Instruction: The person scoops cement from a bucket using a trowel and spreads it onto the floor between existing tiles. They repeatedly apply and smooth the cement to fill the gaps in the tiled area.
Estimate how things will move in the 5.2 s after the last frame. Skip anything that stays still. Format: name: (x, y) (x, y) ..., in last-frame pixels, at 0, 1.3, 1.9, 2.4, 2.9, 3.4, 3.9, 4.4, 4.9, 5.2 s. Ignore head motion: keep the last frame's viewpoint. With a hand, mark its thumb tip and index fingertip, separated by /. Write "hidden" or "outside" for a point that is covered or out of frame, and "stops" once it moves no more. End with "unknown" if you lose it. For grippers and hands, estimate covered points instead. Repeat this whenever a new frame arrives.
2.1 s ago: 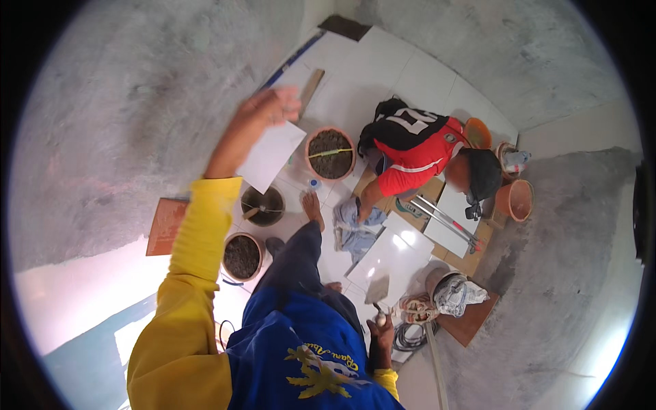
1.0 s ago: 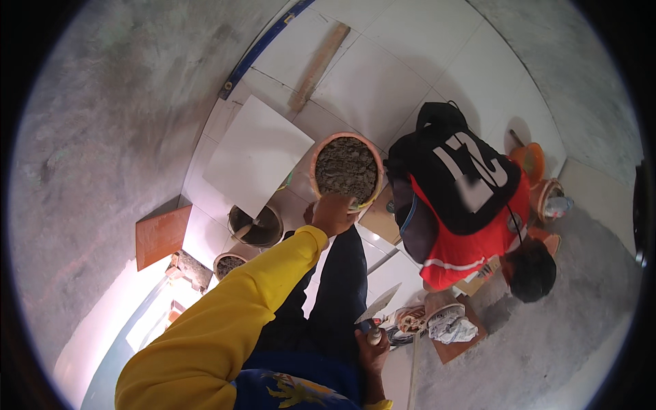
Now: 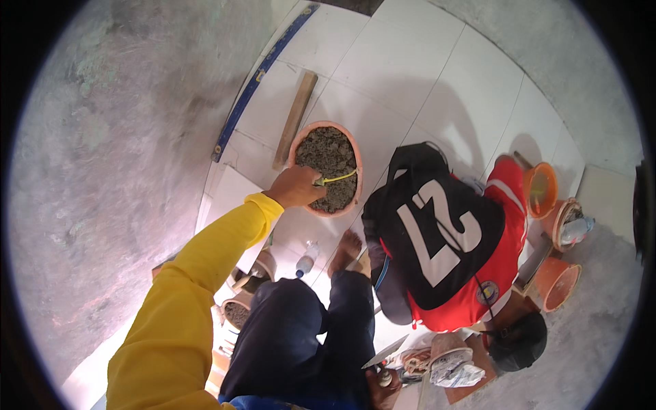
orange cement bucket with yellow handle: (326, 168) (341, 56) (349, 28) (343, 45) (322, 89) (324, 97) (324, 97) (337, 110) (334, 108) (340, 107)
metal trowel with wooden handle: (381, 362) (487, 131) (503, 20) outside outside outside outside (335, 61) (336, 87) (343, 89)
left hand: (323, 191)/(313, 186) (340, 49)/(339, 62) (352, 14)/(364, 20) (342, 37)/(355, 46) (320, 87)/(332, 91) (365, 127)/(363, 143) (543, 17)/(561, 37) (333, 147)/(333, 167) (330, 155)/(340, 151) (345, 151)/(355, 145)
right hand: (367, 374)/(383, 369) (475, 149)/(491, 158) (527, 34)/(531, 32) outside outside outside unknown

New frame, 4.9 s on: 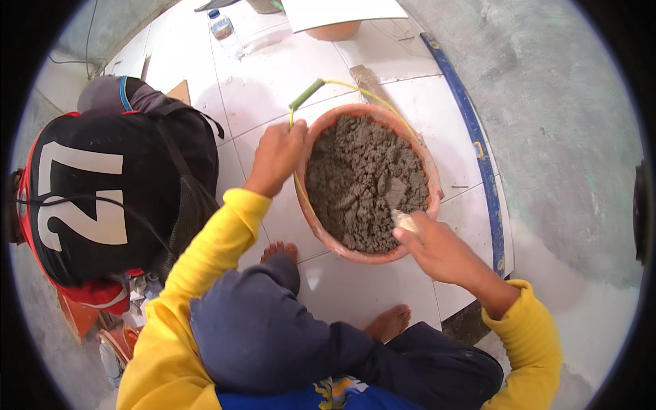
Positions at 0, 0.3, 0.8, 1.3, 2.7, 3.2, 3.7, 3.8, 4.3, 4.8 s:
orange cement bucket with yellow handle: (367, 182) (363, 191) (359, 193) (354, 191) (366, 204) (362, 203) (354, 199) (348, 197) (344, 196) (361, 204)
metal trowel with wooden handle: (396, 208) (384, 215) (402, 222) (470, 288) (420, 208) (413, 216) (436, 245) (455, 272) (506, 342) (450, 286)
left hand: (299, 119)/(299, 140) (289, 144)/(292, 168) (269, 127)/(297, 157) (258, 109)/(278, 130) (312, 152)/(321, 154) (302, 146)/(311, 151) (282, 145)/(296, 149) (265, 142)/(284, 145) (267, 130)/(287, 141) (299, 147)/(309, 146)
right hand: (399, 232)/(413, 232) (391, 229)/(402, 232) (416, 246)/(422, 241) (484, 325)/(478, 324) (429, 227)/(438, 224) (420, 229)/(427, 223) (459, 282)/(459, 272) (473, 310)/(473, 300) (492, 355)/(501, 354) (466, 317)/(472, 306)

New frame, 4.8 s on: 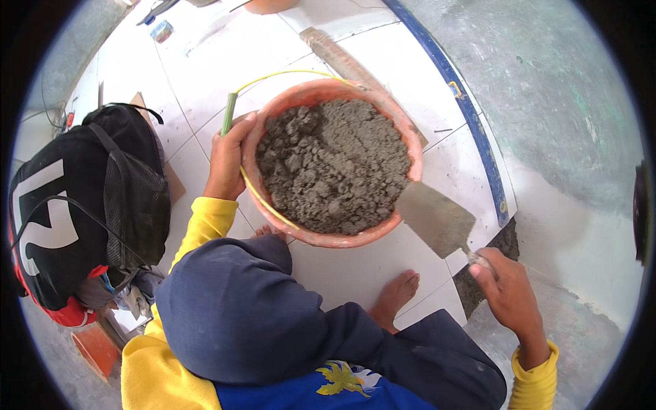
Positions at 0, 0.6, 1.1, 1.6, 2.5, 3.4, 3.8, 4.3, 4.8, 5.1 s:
orange cement bucket with yellow handle: (332, 163) (328, 165) (327, 164) (329, 167) (331, 166) (322, 166) (328, 170) (305, 166) (285, 163) (331, 178)
metal trowel with wooden handle: (452, 236) (366, 193) (370, 185) (392, 194) (519, 222) (370, 179) (374, 186) (495, 276) (540, 273) (462, 221)
left hand: (249, 118)/(263, 116) (266, 128)/(283, 125) (250, 132)/(262, 130) (237, 134)/(251, 133) (246, 130)/(256, 125) (253, 141)/(265, 136) (249, 144)/(261, 139) (220, 141)/(238, 137) (202, 147)/(216, 139) (250, 152)/(263, 139)
right hand: (478, 270)/(483, 256) (368, 201)/(384, 196) (387, 204)/(396, 192) (425, 228)/(422, 219) (519, 267)/(524, 254) (380, 189)/(394, 190) (396, 210)/(404, 201) (503, 299)/(499, 298) (525, 293)/(532, 290) (490, 261)/(495, 247)

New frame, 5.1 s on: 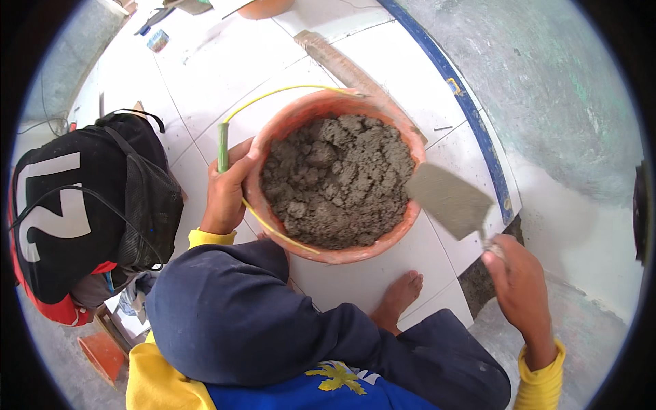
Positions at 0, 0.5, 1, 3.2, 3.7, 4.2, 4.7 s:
orange cement bucket with yellow handle: (334, 176) (326, 169) (331, 171) (344, 187) (336, 175) (333, 175) (322, 175)
metal trowel with wooden handle: (466, 217) (370, 228) (370, 203) (387, 189) (375, 188) (438, 218) (535, 269)
left hand: (253, 151)/(266, 138) (266, 151)/(279, 140) (259, 156)/(269, 146) (293, 162)/(308, 148) (263, 137)/(282, 132) (247, 141)/(267, 133) (239, 142)/(260, 133)
right hand: (496, 257)/(501, 243) (372, 229)/(390, 238) (381, 213)/(390, 213) (388, 198)/(404, 201) (391, 202)/(403, 207) (464, 246)/(463, 248) (534, 283)/(537, 280)

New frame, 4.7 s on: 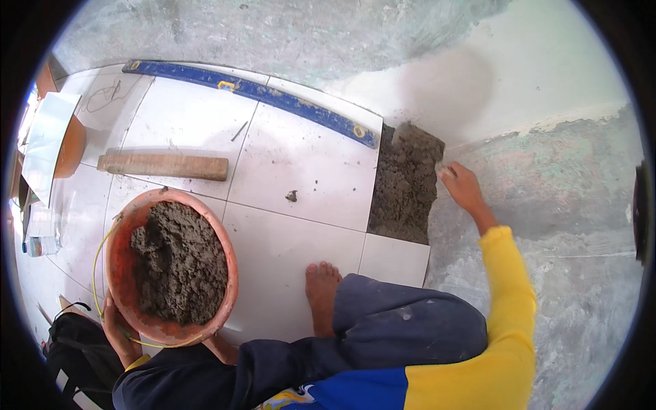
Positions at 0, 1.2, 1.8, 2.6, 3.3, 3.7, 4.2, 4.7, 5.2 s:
metal trowel with wooden handle: (430, 159) (192, 248) (187, 254) (272, 230) (442, 133) (235, 246) (213, 286) (200, 263) (272, 232)
left hand: (107, 301)/(114, 279) (128, 305)/(127, 279) (115, 297)/(122, 276) (108, 296)/(115, 274) (105, 304)/(110, 283) (120, 288)/(124, 267) (123, 287)/(125, 265) (115, 290)/(121, 270) (111, 292)/(115, 276)
right hand: (440, 172)/(443, 166) (193, 253)/(211, 241) (197, 259)/(216, 250) (311, 247)/(321, 238) (446, 167)/(451, 153) (257, 254)/(275, 240) (212, 290)/(232, 284) (209, 266)/(229, 258) (308, 239)/(327, 235)

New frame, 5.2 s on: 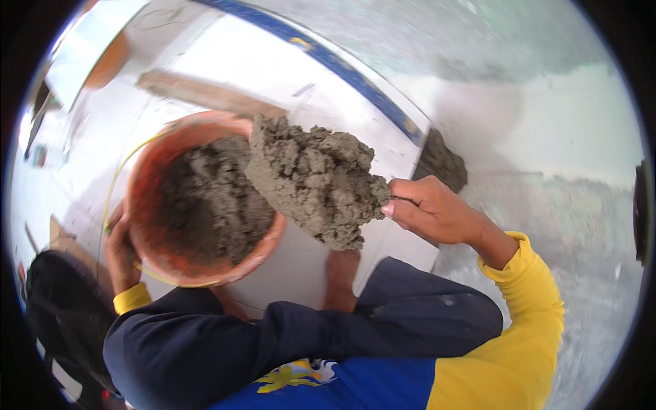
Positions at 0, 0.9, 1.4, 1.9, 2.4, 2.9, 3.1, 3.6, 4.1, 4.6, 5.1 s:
orange cement bucket with yellow handle: (207, 199) (224, 205) (228, 208) (232, 209) (206, 203) stops
metal trowel with wooden handle: (351, 195) (382, 163) (270, 204) (263, 224) (250, 211) (437, 210) (449, 199) (457, 191) (448, 179) (449, 180) (443, 171)
left hand: (124, 216)/(132, 199) (150, 212)/(157, 184) (164, 217)/(175, 187) (167, 225)/(177, 192) (126, 213)/(138, 193) (78, 219)/(88, 205) (47, 208)/(51, 192) (134, 188)/(156, 127) (129, 192)/(140, 136) (98, 230)/(104, 174) (99, 228)/(107, 171)
right hand: (389, 210)/(400, 212) (416, 199)/(422, 185) (272, 204)/(293, 204) (262, 233)/(282, 235) (276, 228)/(297, 228) (442, 228)/(438, 239) (455, 208)/(449, 220) (462, 200)/(454, 208) (446, 193)/(446, 194) (447, 176)/(442, 184) (445, 166)/(437, 176)

